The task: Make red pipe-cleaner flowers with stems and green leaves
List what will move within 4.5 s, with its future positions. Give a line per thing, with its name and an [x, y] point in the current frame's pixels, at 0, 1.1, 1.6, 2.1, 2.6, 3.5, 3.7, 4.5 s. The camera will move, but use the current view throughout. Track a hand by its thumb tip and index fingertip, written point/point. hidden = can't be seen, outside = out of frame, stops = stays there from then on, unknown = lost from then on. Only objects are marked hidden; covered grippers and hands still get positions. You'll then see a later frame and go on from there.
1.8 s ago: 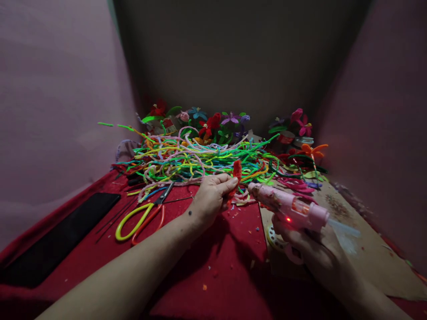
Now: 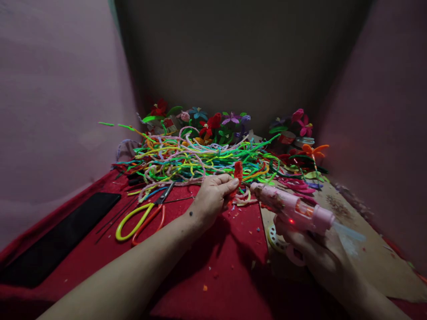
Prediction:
pink hot glue gun: [298, 212] [301, 209] [299, 211] [301, 209] [302, 208] [348, 231] [351, 230] hidden
red pipe-cleaner petal: [238, 173] [240, 174] [240, 174] [239, 173] [242, 176] [245, 179] stops
red pipe-cleaner petal: hidden hidden hidden hidden hidden [296, 207] [296, 207] [306, 184]
left hand: [241, 180]/[233, 192] [241, 182]/[232, 195] [242, 182]/[234, 195] [242, 180]/[233, 194] [245, 184]/[235, 198] [250, 188]/[242, 200] stops
right hand: [281, 226]/[269, 200] [280, 219]/[270, 191] [280, 223]/[268, 212] unknown

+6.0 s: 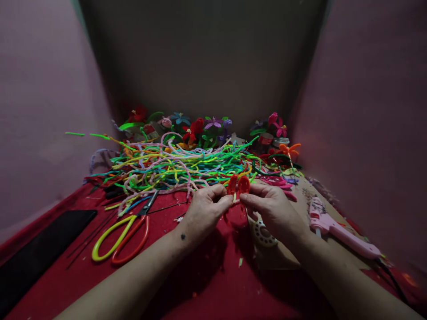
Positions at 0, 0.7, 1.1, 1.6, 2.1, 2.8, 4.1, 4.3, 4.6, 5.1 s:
red pipe-cleaner petal: [233, 185] [235, 188] [234, 188] [233, 187] [233, 185] [230, 190] [235, 198] [235, 199] [237, 199] [242, 195]
red pipe-cleaner petal: [244, 184] [243, 188] [242, 188] [240, 187] [240, 185] [235, 190] [238, 197] [238, 198] [239, 198] [244, 195]
left hand: [233, 197]/[223, 208] [234, 200]/[232, 210] [235, 200]/[233, 210] [235, 200]/[236, 208] [234, 196]/[238, 203] [234, 192]/[227, 186] [229, 195]/[236, 198] [230, 197]/[238, 199] stops
right hand: [240, 195]/[234, 194] [240, 200]/[231, 197] [238, 200]/[230, 197] [236, 197]/[231, 204] [236, 196]/[234, 208] [237, 206]/[234, 213] [238, 203]/[234, 216] [238, 205]/[238, 217] [237, 205]/[242, 218] [252, 198]/[239, 198]

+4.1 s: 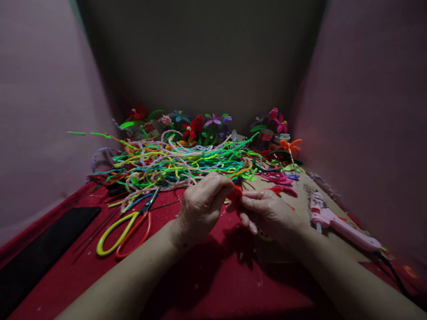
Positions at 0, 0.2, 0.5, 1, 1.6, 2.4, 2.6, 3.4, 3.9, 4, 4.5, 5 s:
red pipe-cleaner petal: [235, 193] [235, 194] [237, 194] [242, 190] [243, 189] [238, 193] [237, 193] [234, 198] [232, 200] [232, 200] [229, 197] [229, 197]
left hand: [229, 190]/[236, 193] [230, 192]/[238, 194] [231, 193]/[239, 196] [233, 195]/[240, 196] [232, 197]/[241, 200] [230, 193]/[235, 201] [227, 193]/[232, 199] [228, 193]/[230, 196] [226, 195]/[227, 195] [226, 194]/[227, 195] [222, 190]/[222, 191] [222, 190]/[221, 190]
right hand: [238, 198]/[234, 211] [238, 200]/[238, 212] [237, 200]/[242, 213] [252, 193]/[239, 193] [256, 193]/[241, 185] [249, 198]/[236, 199] [246, 199]/[237, 204] [243, 207]/[240, 218] [240, 211]/[239, 223] [240, 211]/[240, 222] [237, 209]/[236, 219] [237, 209]/[243, 221]

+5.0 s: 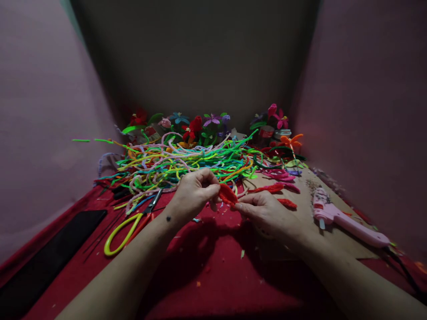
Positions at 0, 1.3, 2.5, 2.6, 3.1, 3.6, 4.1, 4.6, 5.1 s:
red pipe-cleaner petal: [227, 196] [232, 183] [230, 193] [232, 198] [232, 207] [228, 209] [228, 209] [224, 208] [211, 212]
red pipe-cleaner petal: [229, 193] [236, 183] [232, 192] [234, 197] [234, 205] [230, 207] [230, 207] [226, 207] [213, 210]
left hand: [221, 189]/[219, 189] [235, 194]/[236, 203] [222, 205]/[222, 209] [222, 206]/[221, 208] [216, 213]/[215, 223] [219, 187]/[216, 196] [225, 186]/[219, 193] [222, 191]/[224, 199] [213, 173]/[206, 171]
right hand: [236, 208]/[242, 219] [235, 198]/[234, 205] [264, 177]/[266, 175] [267, 176]/[268, 174] [282, 181]/[283, 181] [281, 198]/[273, 196] [279, 185]/[275, 188] [227, 209]/[221, 210] [225, 209]/[217, 204]

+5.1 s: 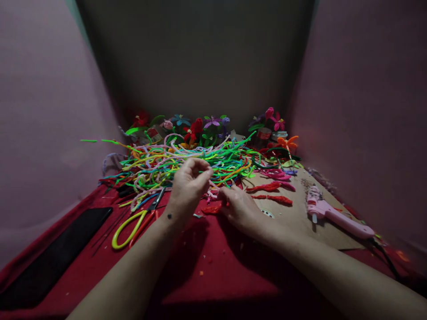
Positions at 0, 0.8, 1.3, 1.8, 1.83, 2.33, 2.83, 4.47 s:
pink hot glue gun: [328, 212] [328, 212] [328, 212] [328, 212] [328, 212] [328, 212] [328, 212] [283, 171]
red pipe-cleaner petal: [212, 209] [226, 218] stops
red pipe-cleaner petal: [214, 207] [227, 217] stops
red pipe-cleaner petal: [271, 187] [271, 187] [276, 185] [280, 184] [279, 184] [277, 176] [274, 174] [228, 164]
left hand: [214, 171]/[208, 170] [227, 184]/[224, 187] [224, 179]/[220, 189] [269, 188]/[271, 189] [269, 188]/[270, 189] [269, 181]/[269, 183] [268, 186]/[263, 184] [232, 170]/[229, 173]
right hand: [225, 205]/[218, 201] [231, 212]/[221, 213] [252, 183]/[248, 185] [297, 162]/[297, 164] [297, 162]/[297, 164] [306, 158]/[298, 165] [287, 169]/[283, 178] [270, 183]/[262, 179]

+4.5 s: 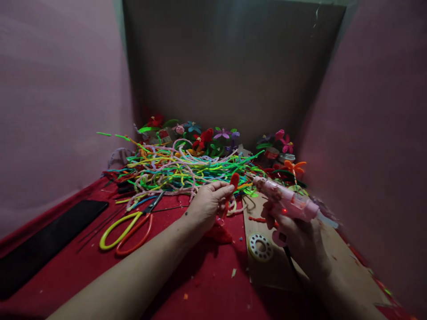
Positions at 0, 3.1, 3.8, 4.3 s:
pink hot glue gun: [291, 200] [284, 207] stops
right hand: [275, 210]/[267, 202] [268, 217]/[264, 213] [266, 218]/[260, 198] [265, 216]/[259, 193]

